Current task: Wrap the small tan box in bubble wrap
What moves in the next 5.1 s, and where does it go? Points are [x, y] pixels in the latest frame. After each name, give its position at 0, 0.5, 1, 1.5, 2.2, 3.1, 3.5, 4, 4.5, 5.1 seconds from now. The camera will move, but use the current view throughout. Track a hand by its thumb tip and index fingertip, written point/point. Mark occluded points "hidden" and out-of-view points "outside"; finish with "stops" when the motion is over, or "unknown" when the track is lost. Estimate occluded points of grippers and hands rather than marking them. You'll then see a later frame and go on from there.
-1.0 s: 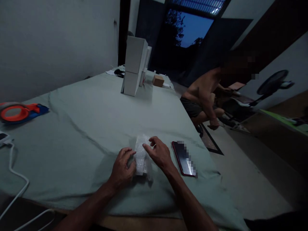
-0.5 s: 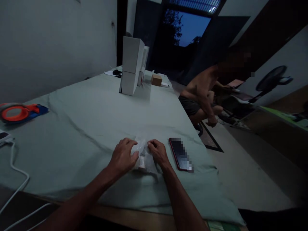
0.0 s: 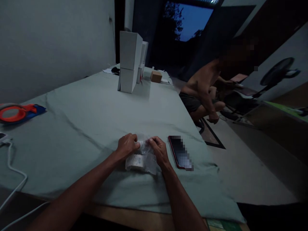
clear bubble wrap sheet: [142, 157] [143, 155] [141, 146] [141, 144] [137, 150] [134, 151] [134, 150] [132, 149] [128, 150] [126, 151]
small tan box: [138, 162] [138, 162] [138, 162] [136, 152] [136, 152] [148, 147] [160, 152] [161, 152] [161, 152] [158, 148]
left hand: [138, 143]/[136, 141] [137, 148]/[137, 146] [125, 134]/[126, 135] [127, 130]/[130, 127] [121, 163]/[125, 160] [129, 172]/[132, 148] [129, 173]/[132, 152] [130, 173]/[131, 153] [138, 174]/[141, 164] [139, 181]/[142, 166]
right hand: [150, 139]/[149, 142] [152, 137]/[151, 141] [156, 138]/[156, 142] [156, 138]/[156, 134] [141, 175]/[139, 180] [147, 150]/[150, 143] [162, 152]/[164, 143] [139, 161]/[138, 157] [145, 165]/[141, 157] [155, 151]/[158, 141]

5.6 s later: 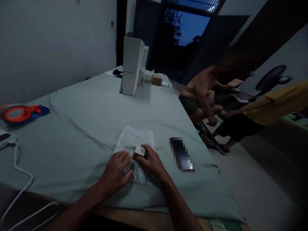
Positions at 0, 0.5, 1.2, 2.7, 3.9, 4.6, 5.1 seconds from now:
clear bubble wrap sheet: [135, 151] [135, 153] [135, 153] [137, 145] stops
left hand: [130, 170]/[134, 160] [126, 172]/[131, 155] [117, 176]/[129, 167] [135, 154]/[134, 156] [134, 153]/[135, 150] [123, 151]/[118, 143] [126, 152]/[121, 150]
right hand: [139, 157]/[140, 148] [136, 160]/[136, 149] [143, 162]/[143, 146] [142, 155]/[144, 157] [138, 160]/[136, 158] [134, 162]/[132, 154] [134, 162]/[131, 154]

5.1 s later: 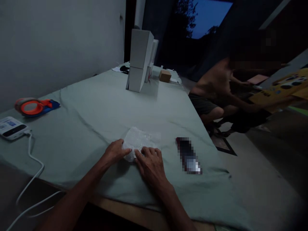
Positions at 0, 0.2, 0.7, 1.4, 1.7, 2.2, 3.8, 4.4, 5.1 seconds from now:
clear bubble wrap sheet: [140, 142] [142, 143] [145, 144] [149, 152] [147, 150] [143, 142] [147, 150] [148, 150] [150, 150]
left hand: [129, 149]/[125, 147] [131, 149]/[127, 151] [135, 147]/[135, 148] [140, 157]/[144, 157] [141, 157]/[145, 157] [142, 157]/[145, 156] [142, 157]/[144, 157] stops
right hand: [137, 159]/[135, 151] [137, 159]/[134, 151] [139, 159]/[136, 153] [160, 157]/[166, 146] [155, 157]/[160, 146] [148, 148]/[151, 139] [160, 33]/[161, 26] [135, 68]/[141, 45] [156, 158]/[163, 148]

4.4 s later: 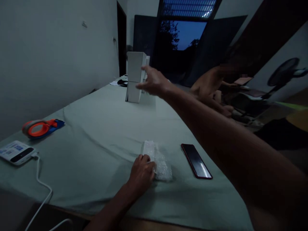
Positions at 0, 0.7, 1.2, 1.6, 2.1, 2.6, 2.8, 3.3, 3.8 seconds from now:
clear bubble wrap sheet: [156, 161] [158, 161] [158, 161] [158, 161] [155, 157] [151, 156] [151, 155] [152, 155] [152, 158]
left hand: [150, 169]/[154, 168] [149, 169]/[155, 167] [149, 169]/[155, 167] [150, 169]/[157, 166] [150, 169]/[156, 159] [146, 169]/[149, 151] [150, 165]/[150, 154] [149, 168]/[153, 157] [151, 167]/[154, 163]
right hand: [138, 87]/[142, 68] [165, 168]/[170, 157] [163, 166]/[166, 169] [165, 170]/[166, 170] [157, 161]/[164, 149] [154, 174]/[153, 149] [156, 174]/[151, 149] [156, 166]/[152, 150] [157, 156]/[158, 150]

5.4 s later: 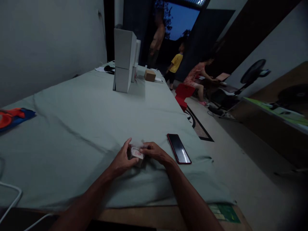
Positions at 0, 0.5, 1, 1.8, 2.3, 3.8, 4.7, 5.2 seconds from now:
left hand: [137, 158]/[131, 138] [139, 158]/[133, 138] [138, 156]/[132, 137] [136, 154]/[131, 138] [137, 155]/[132, 139] [133, 153]/[138, 148] [133, 155]/[137, 153] [132, 154]/[136, 154]

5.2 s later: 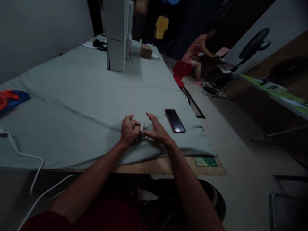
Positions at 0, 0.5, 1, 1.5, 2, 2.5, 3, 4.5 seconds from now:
clear bubble wrap sheet: [141, 129] [141, 128] [139, 127] [140, 127] [140, 126] [142, 123] stops
left hand: [136, 126]/[140, 126] [136, 125]/[140, 125] [134, 125]/[134, 117] [134, 126]/[132, 115] [135, 126]/[133, 116] [142, 130]/[134, 114] [143, 128]/[141, 117] [136, 121]/[133, 113]
right hand: [141, 132]/[144, 113] [141, 130]/[140, 117] [142, 130]/[141, 116] [144, 127]/[141, 121] [143, 116]/[142, 119] [147, 116]/[146, 109] [150, 109]/[150, 109] [148, 115]/[148, 115]

